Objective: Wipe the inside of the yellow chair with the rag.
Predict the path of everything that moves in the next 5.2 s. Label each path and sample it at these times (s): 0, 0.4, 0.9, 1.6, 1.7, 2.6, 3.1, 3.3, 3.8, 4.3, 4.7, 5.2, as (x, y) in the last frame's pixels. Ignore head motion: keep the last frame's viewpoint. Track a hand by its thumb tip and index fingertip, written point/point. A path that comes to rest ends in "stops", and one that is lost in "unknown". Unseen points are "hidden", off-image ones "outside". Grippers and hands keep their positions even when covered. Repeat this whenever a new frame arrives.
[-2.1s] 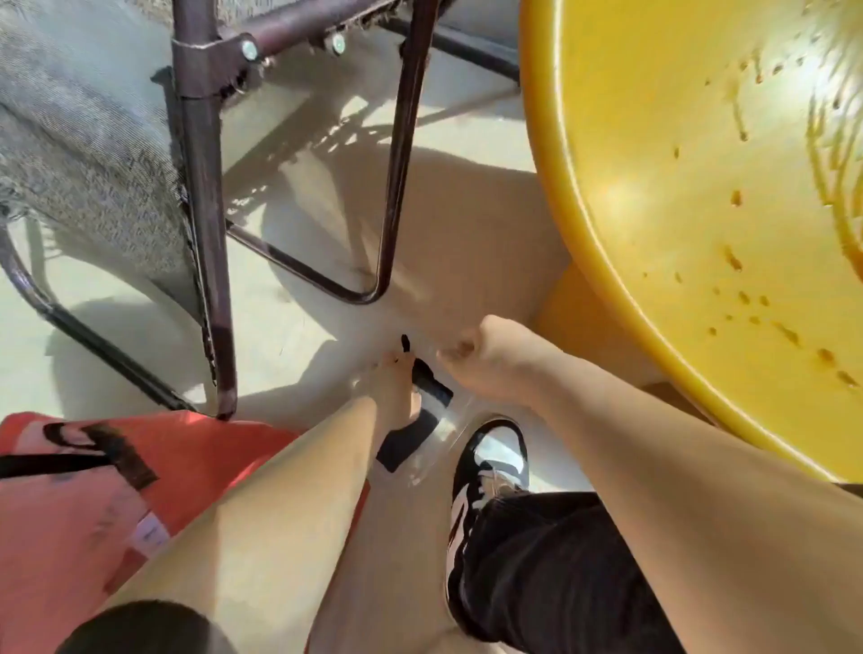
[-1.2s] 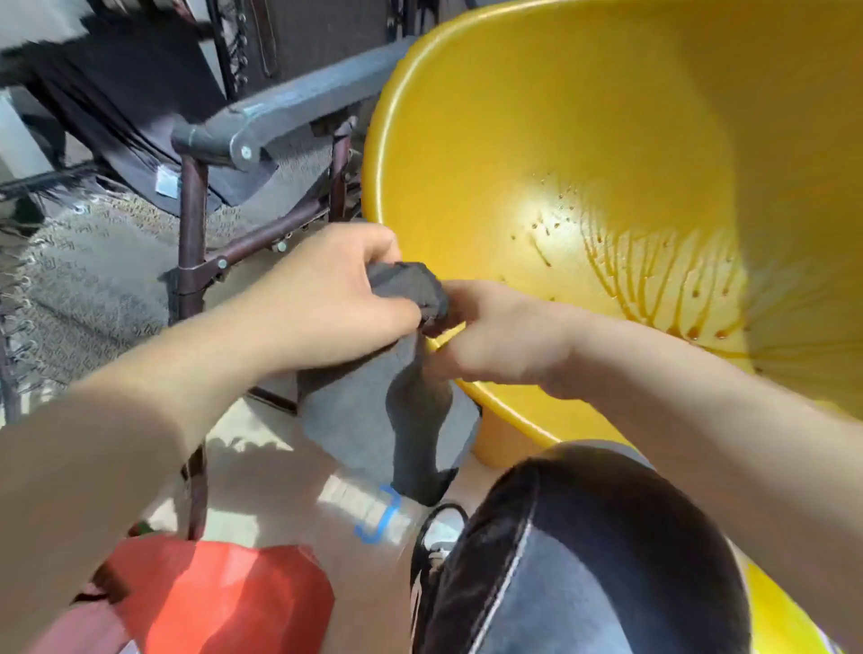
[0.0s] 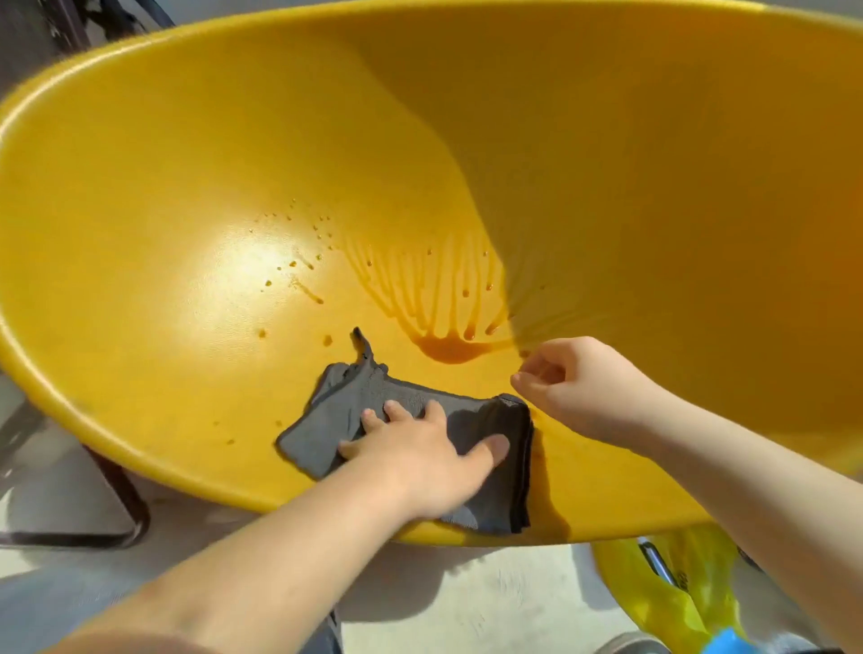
dark gray rag with green lining: (411, 434) (404, 415) (464, 435) (552, 431) (544, 411) (435, 341) (492, 333) (408, 287) (479, 374) (533, 319) (545, 311) (546, 314)
left hand: (501, 442)/(425, 394) (441, 432)/(433, 385) (523, 477)/(518, 425) (592, 463)/(600, 416) (588, 430)/(593, 384) (450, 345)/(452, 307) (503, 349)/(520, 315) (430, 299)/(429, 264) (510, 402)/(517, 355) (577, 333)/(563, 299) (574, 322)/(560, 287) (575, 334)/(567, 298)
right hand: (515, 374)/(523, 384) (547, 417)/(555, 426) (556, 418)/(568, 424) (612, 392)/(622, 404) (613, 385)/(625, 397) (493, 441)/(486, 396) (495, 443)/(495, 392) (489, 439)/(489, 382) (513, 419)/(523, 389) (615, 428)/(607, 383) (639, 419)/(634, 390) (645, 415)/(650, 397)

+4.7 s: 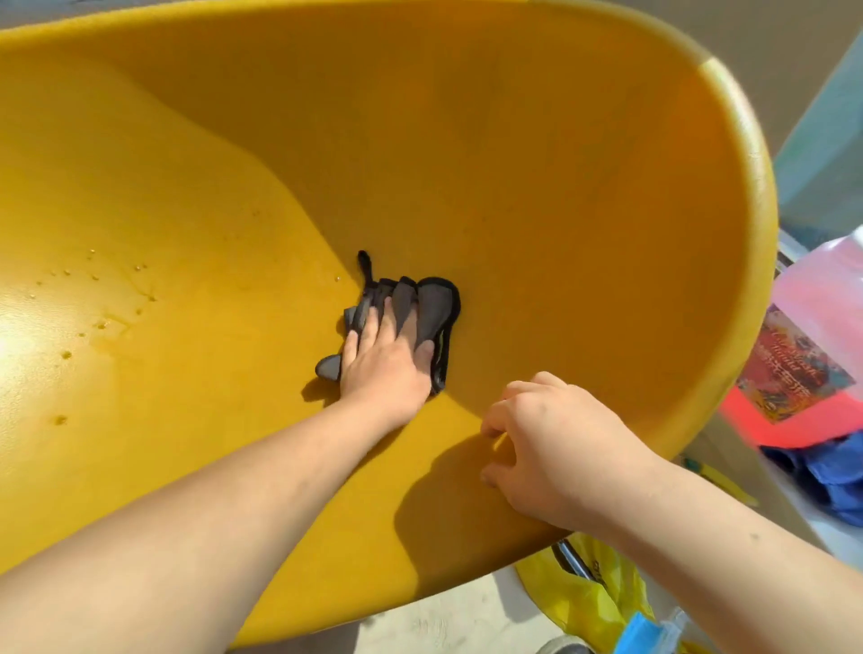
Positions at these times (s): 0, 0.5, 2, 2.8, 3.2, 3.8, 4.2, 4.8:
dark gray rag with green lining: (398, 330) (398, 334) (549, 297) (508, 274) (526, 186) (518, 221) (479, 143) (410, 202)
left hand: (426, 338)/(412, 301) (428, 350)/(419, 312) (589, 319)/(584, 259) (542, 284)/(524, 238) (549, 206)/(534, 154) (546, 231)/(544, 171) (505, 165)/(483, 110) (425, 229)/(420, 171)
right hand: (468, 444)/(471, 408) (473, 439)/(486, 413) (683, 241)/(703, 141) (669, 236)/(670, 205) (660, 225)/(683, 161) (582, 109)/(632, 6) (591, 113)/(635, 20) (581, 140)/(632, 25)

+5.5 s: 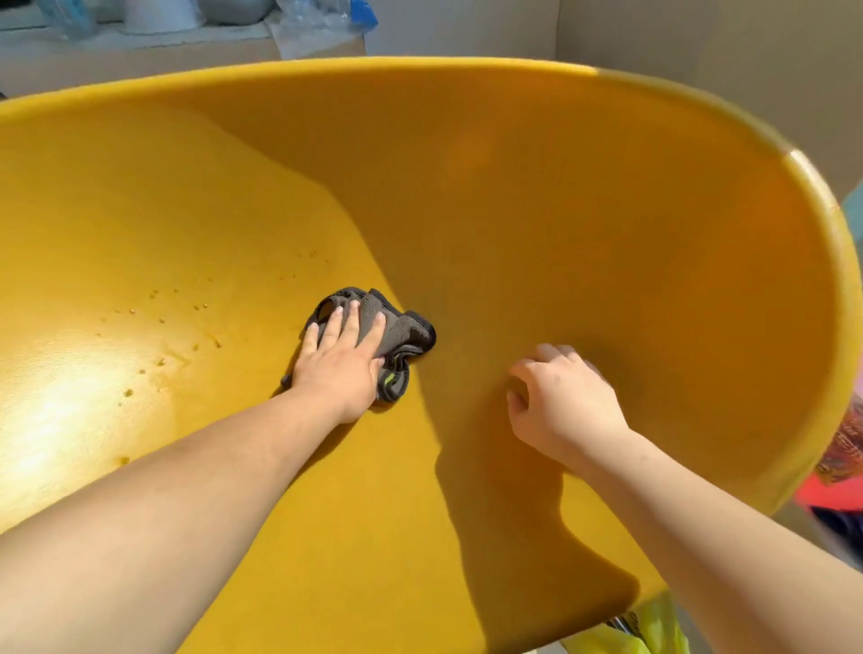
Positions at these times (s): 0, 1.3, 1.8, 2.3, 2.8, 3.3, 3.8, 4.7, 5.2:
dark gray rag with green lining: (364, 341) (167, 489) (103, 506) (133, 384) (148, 412) (138, 234) (226, 390) (279, 343) (347, 195)
left hand: (382, 356)/(379, 312) (100, 535)/(188, 478) (4, 542)/(88, 482) outside (30, 484)/(16, 400) (57, 479)/(30, 391) (171, 440)/(132, 363) (228, 411)/(184, 315) (265, 389)/(212, 320)
right hand: (513, 392)/(518, 381) (275, 476)/(286, 457) (60, 568)/(90, 477) (86, 426)/(121, 360) (112, 487)/(130, 410) (116, 301)/(117, 237) (227, 430)/(209, 385) (294, 379)/(273, 340) (364, 259)/(345, 211)

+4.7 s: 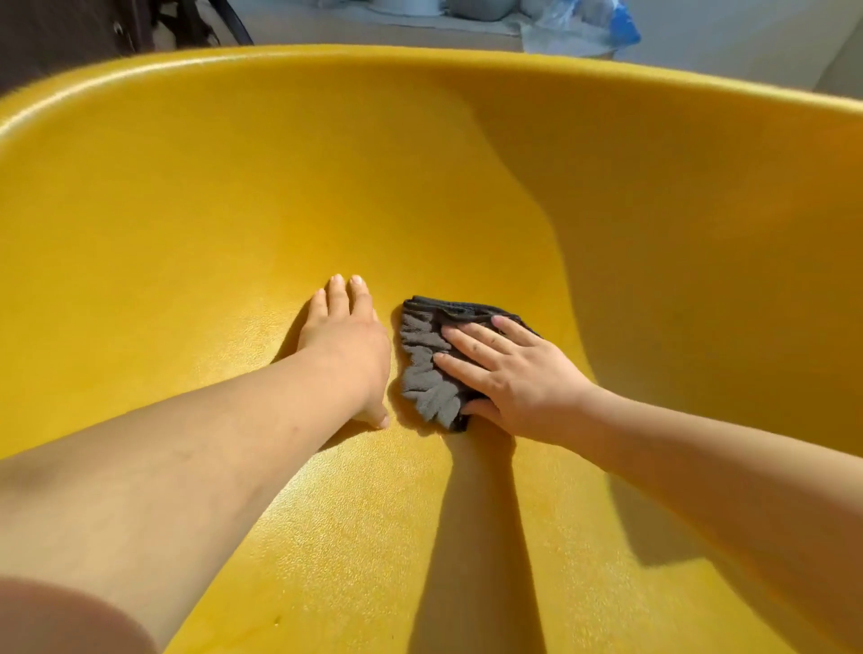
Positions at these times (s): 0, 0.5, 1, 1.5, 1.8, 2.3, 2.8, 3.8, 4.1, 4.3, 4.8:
dark gray rag with green lining: (456, 359) (589, 218) (646, 256) (599, 344) (492, 327) (419, 298) (772, 192) (658, 405) (585, 368) (640, 356) outside
left hand: (391, 419)/(371, 300) (433, 407)/(394, 313) (515, 430)/(500, 301) (495, 417)/(466, 298) (389, 396)/(352, 262) (378, 396)/(353, 269) (532, 392)/(526, 295) (704, 458)/(687, 401) (627, 403)/(601, 372) (724, 367)/(669, 346) outside
right hand: (463, 404)/(447, 352) (580, 294)/(575, 235) (685, 289)/(662, 244) (569, 396)/(578, 344) (457, 370)/(460, 320) (456, 333)/(426, 299) (780, 262)/(755, 196) outside outside outside outside

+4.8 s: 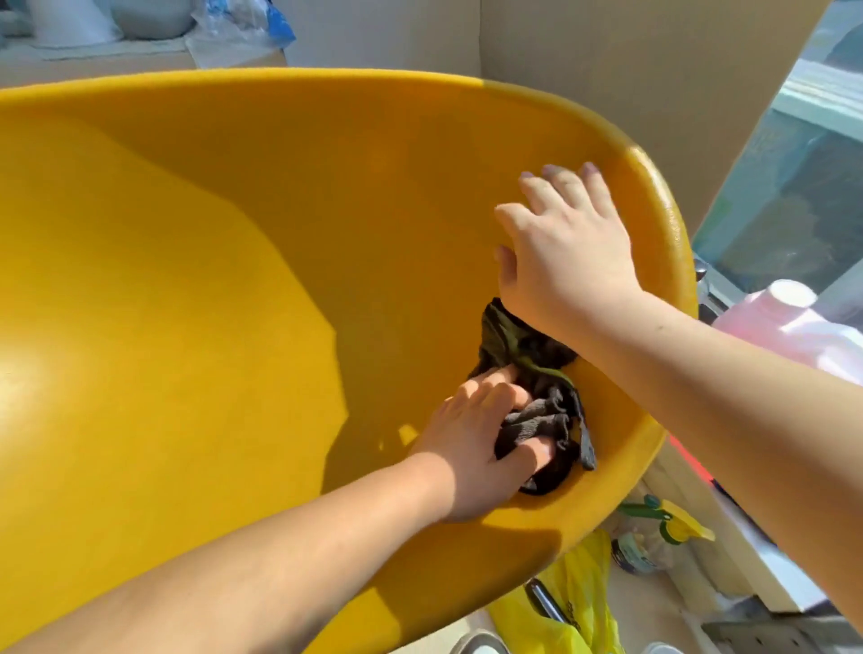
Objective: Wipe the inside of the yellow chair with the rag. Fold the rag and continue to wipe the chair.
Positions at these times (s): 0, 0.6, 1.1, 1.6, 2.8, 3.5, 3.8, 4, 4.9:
dark gray rag with green lining: (533, 401) (289, 451) (220, 631) (213, 645) (212, 552) (164, 538) (183, 538) (202, 524) (23, 621)
left hand: (542, 440)/(525, 397) (318, 483)/(301, 455) outside/(248, 588) outside/(183, 615) (64, 619)/(75, 500) outside outside outside outside
right hand: (511, 254)/(516, 222) (335, 468)/(361, 467) (285, 531)/(268, 538) (172, 630)/(187, 580) (130, 646)/(189, 509) (45, 573)/(92, 482) (145, 547)/(217, 452) (123, 582)/(189, 509) outside/(61, 599)

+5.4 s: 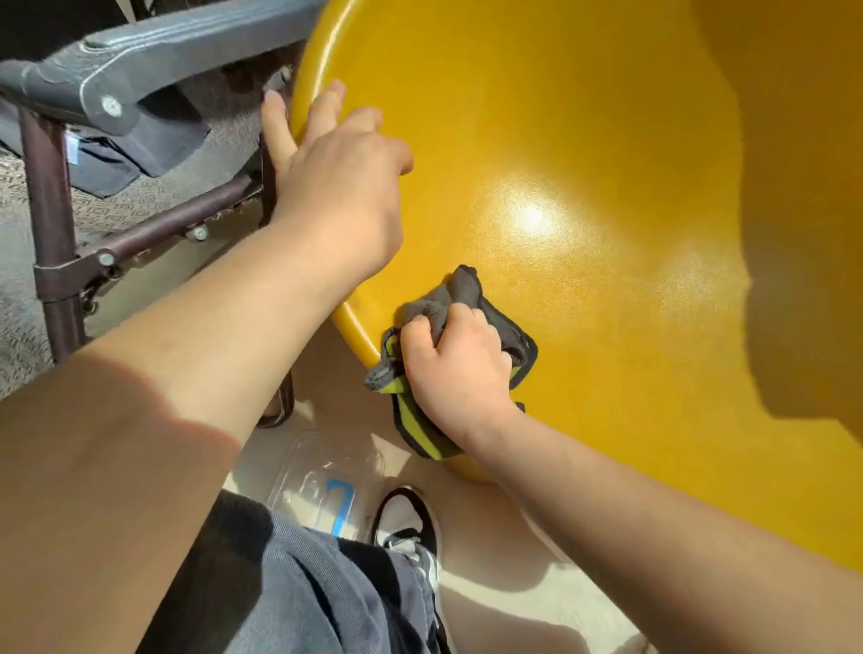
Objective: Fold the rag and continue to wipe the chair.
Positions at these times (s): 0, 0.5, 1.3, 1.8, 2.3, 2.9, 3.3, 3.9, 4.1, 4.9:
dark gray rag with green lining: (452, 361) (458, 138) (504, 119) (682, 192) (785, 177) (673, 146) outside (776, 430) (628, 251) (845, 559)
left hand: (374, 200)/(402, 166) (379, 142)/(398, 89) (461, 197)/(473, 177) (579, 247)/(583, 220) (789, 209)/(786, 147) (684, 164)/(682, 130) outside (743, 417)/(768, 396) (606, 272)/(632, 239) (798, 627)/(843, 502)
right hand: (422, 314)/(433, 337) (421, 111)/(436, 132) (471, 127)/(490, 121) (629, 225)/(646, 202) (811, 162)/(807, 144) outside outside outside (815, 320)/(830, 347) outside

